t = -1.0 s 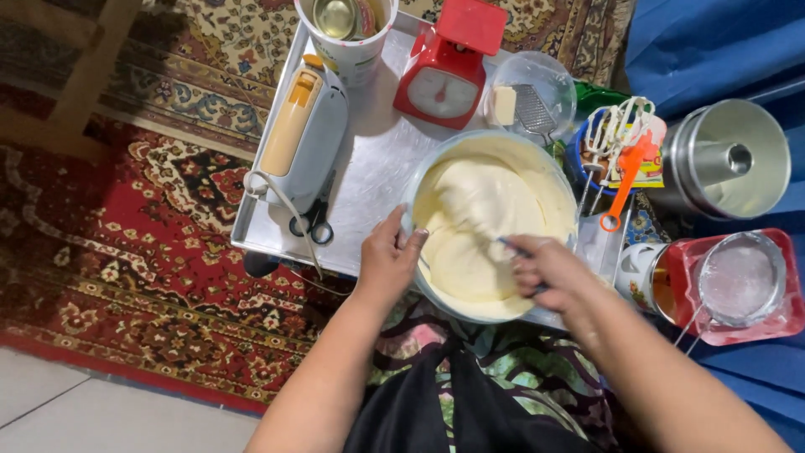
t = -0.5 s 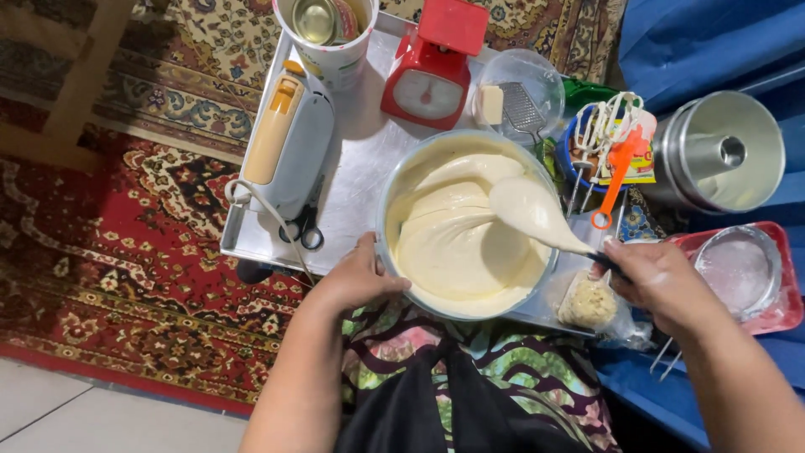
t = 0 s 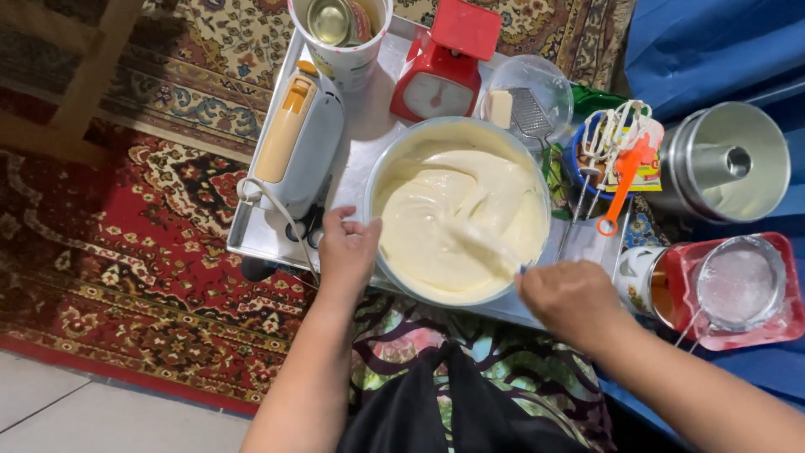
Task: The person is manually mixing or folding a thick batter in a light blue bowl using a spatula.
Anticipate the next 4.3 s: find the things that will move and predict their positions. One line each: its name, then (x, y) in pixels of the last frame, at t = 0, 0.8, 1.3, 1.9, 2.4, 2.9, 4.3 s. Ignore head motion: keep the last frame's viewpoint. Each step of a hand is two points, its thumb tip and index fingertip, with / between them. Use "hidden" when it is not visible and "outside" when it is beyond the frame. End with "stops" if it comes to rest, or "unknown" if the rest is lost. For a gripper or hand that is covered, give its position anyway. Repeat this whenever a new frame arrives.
batter-coated spatula with dark handle: (497, 253) (452, 207) (512, 271) (443, 251) (474, 204) (477, 195) (529, 170)
light blue mixing bowl: (458, 211) (474, 223) (478, 233) stops
left hand: (377, 224)/(353, 214) (399, 259)/(386, 200) (395, 263)/(391, 204) (392, 260)/(391, 197) (397, 265)/(395, 197) (390, 266)/(390, 202) (399, 261)/(395, 200)
right hand: (532, 279)/(544, 290) (470, 221)/(475, 227) (554, 281)/(562, 283) (469, 261)/(470, 267) (497, 223)/(503, 230) (508, 219)/(512, 223) (594, 175)/(587, 190)

